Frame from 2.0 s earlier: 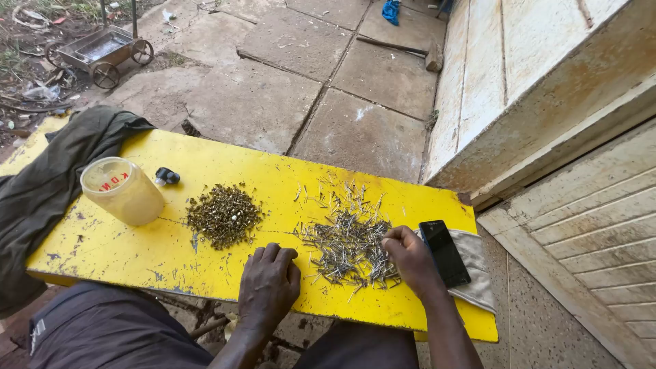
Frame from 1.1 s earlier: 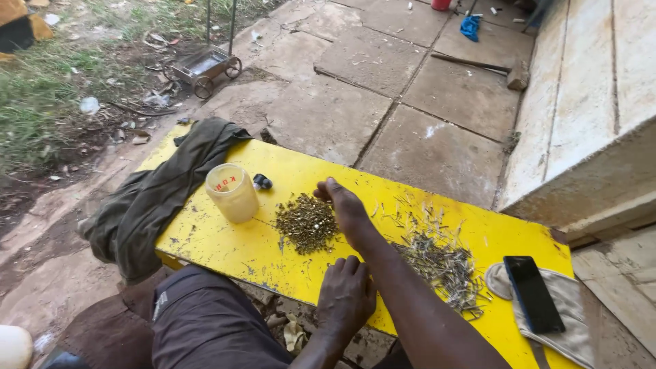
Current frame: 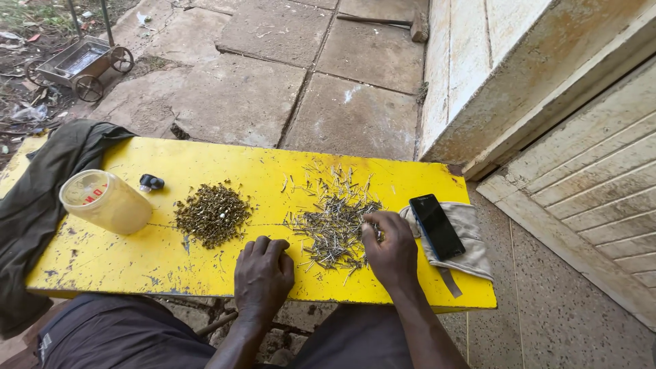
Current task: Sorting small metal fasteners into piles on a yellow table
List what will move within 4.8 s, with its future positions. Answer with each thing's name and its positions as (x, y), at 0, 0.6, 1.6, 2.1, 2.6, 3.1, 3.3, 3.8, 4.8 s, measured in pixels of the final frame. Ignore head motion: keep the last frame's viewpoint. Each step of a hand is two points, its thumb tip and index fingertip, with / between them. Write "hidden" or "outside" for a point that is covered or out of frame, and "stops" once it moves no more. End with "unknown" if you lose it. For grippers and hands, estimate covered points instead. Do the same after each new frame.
pile of brass fasteners: (213, 214) (213, 214) (213, 214) (213, 214) (213, 214) (213, 214) (213, 214) (205, 209) (199, 208)
left hand: (284, 255)/(284, 246) (283, 255)/(285, 249) (282, 255)/(285, 250) (283, 256)/(286, 251) (273, 264)/(280, 251) (307, 297)/(289, 260) (316, 280)/(298, 231) (278, 229)/(266, 192) (261, 157)/(230, 149)
right hand: (367, 229)/(365, 219) (321, 251)/(324, 233) (390, 247)/(382, 238) (399, 248)/(393, 240) (395, 252)/(390, 243) (393, 249)/(387, 239) (390, 249)/(386, 238) (387, 246)/(382, 237) (389, 245)/(380, 237)

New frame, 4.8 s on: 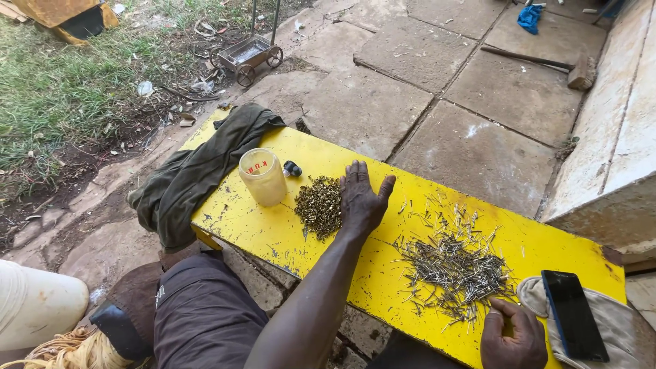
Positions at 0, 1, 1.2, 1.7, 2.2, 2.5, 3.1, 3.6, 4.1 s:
left hand: (391, 178)/(361, 161) (377, 296)/(377, 286) (377, 297)/(378, 285) (384, 297)/(385, 287) (394, 300)/(393, 294) (394, 297)/(391, 294) (391, 294)/(390, 292) (383, 296)/(388, 284) (379, 298)/(381, 285)
right hand: (500, 311)/(492, 299) (432, 326)/(428, 310) (405, 323)/(407, 303) (406, 318)/(414, 301) (421, 298)/(420, 293) (419, 299)/(417, 290) (403, 274)/(405, 269) (357, 213)/(354, 204) (410, 317)/(407, 297)

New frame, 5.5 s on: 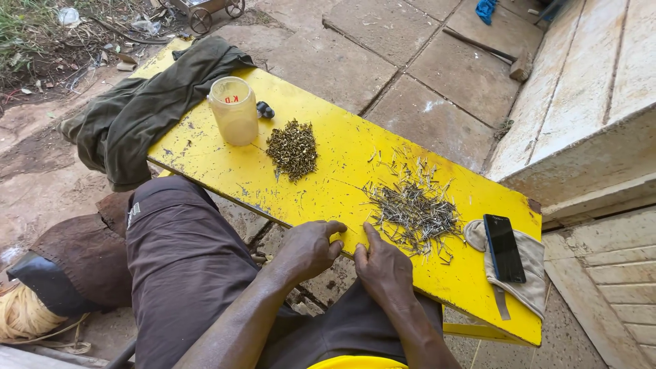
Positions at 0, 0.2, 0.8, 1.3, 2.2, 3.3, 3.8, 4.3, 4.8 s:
left hand: (343, 241)/(346, 227) (342, 238)/(346, 226) (346, 236)/(347, 226) (343, 236)/(347, 229) (346, 234)/(347, 228) (338, 230)/(341, 230) (336, 227)/(338, 226) (340, 229)/(339, 228) (344, 232)/(339, 230)
right hand: (359, 245)/(366, 222) (349, 248)/(351, 221) (358, 242)/(355, 215) (368, 234)/(363, 209) (371, 252)/(381, 227) (376, 254)/(374, 244) (386, 256)/(383, 248) (381, 257)/(380, 249) (367, 251)/(377, 230)

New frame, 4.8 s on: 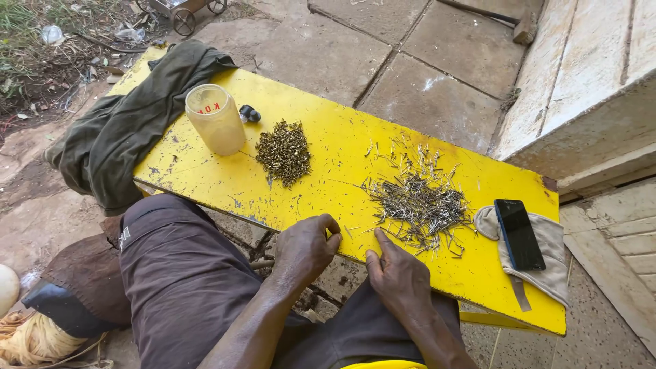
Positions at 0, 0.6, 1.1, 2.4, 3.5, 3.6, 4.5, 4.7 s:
left hand: (342, 236)/(337, 234) (350, 231)/(345, 233) (349, 223)/(345, 209) (344, 225)/(339, 217) (344, 217)/(335, 220) (341, 217)/(332, 219) (329, 213)/(326, 213) (326, 215)/(326, 215)
right hand: (368, 252)/(378, 228) (367, 238)/(362, 214) (354, 249)/(354, 221) (366, 247)/(366, 227) (350, 220)/(350, 213) (351, 218)/(351, 210) (381, 226)/(381, 212) (380, 219)/(377, 218)

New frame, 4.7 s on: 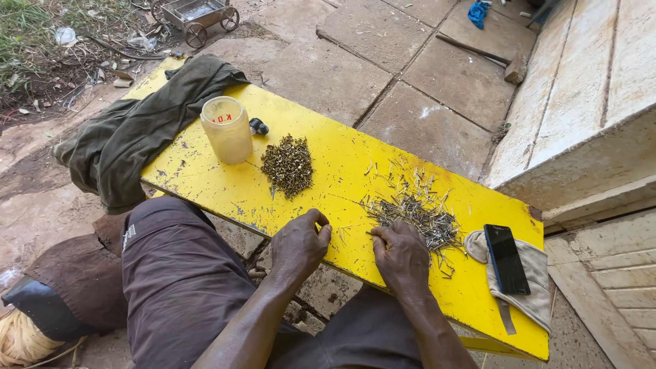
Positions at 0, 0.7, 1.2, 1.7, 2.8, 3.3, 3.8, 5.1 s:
left hand: (327, 226)/(326, 226) (329, 226)/(328, 228) (327, 227)/(326, 228) (329, 227)/(329, 223) (345, 240)/(346, 238) (344, 231)/(344, 231) (340, 228)/(342, 228) (342, 227)/(342, 226)
right hand: (378, 234)/(374, 233) (383, 246)/(383, 245) (377, 244)/(380, 248) (357, 237)/(358, 241) (379, 241)/(380, 237) (377, 250)/(376, 249) (374, 253)/(374, 245) (360, 232)/(361, 232)

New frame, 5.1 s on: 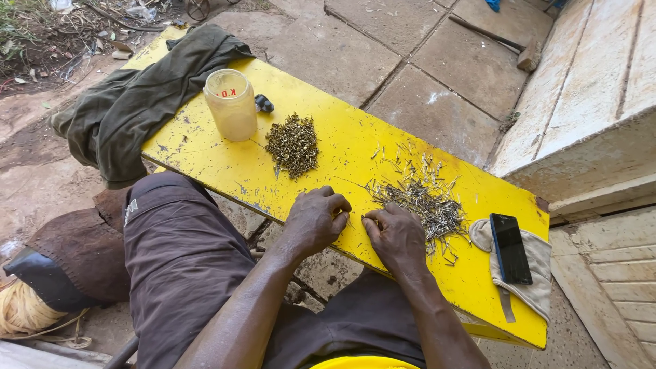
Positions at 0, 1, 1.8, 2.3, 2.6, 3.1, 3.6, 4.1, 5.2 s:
left hand: (348, 213)/(348, 211) (316, 186)/(321, 182) stops
right hand: (365, 219)/(366, 218) (394, 228)/(389, 223) (361, 228)/(355, 213) (406, 231)/(401, 223) (379, 225)/(376, 221) (386, 238)/(382, 220) (355, 240)/(360, 222) (395, 234)/(394, 215) (388, 224)/(387, 219)

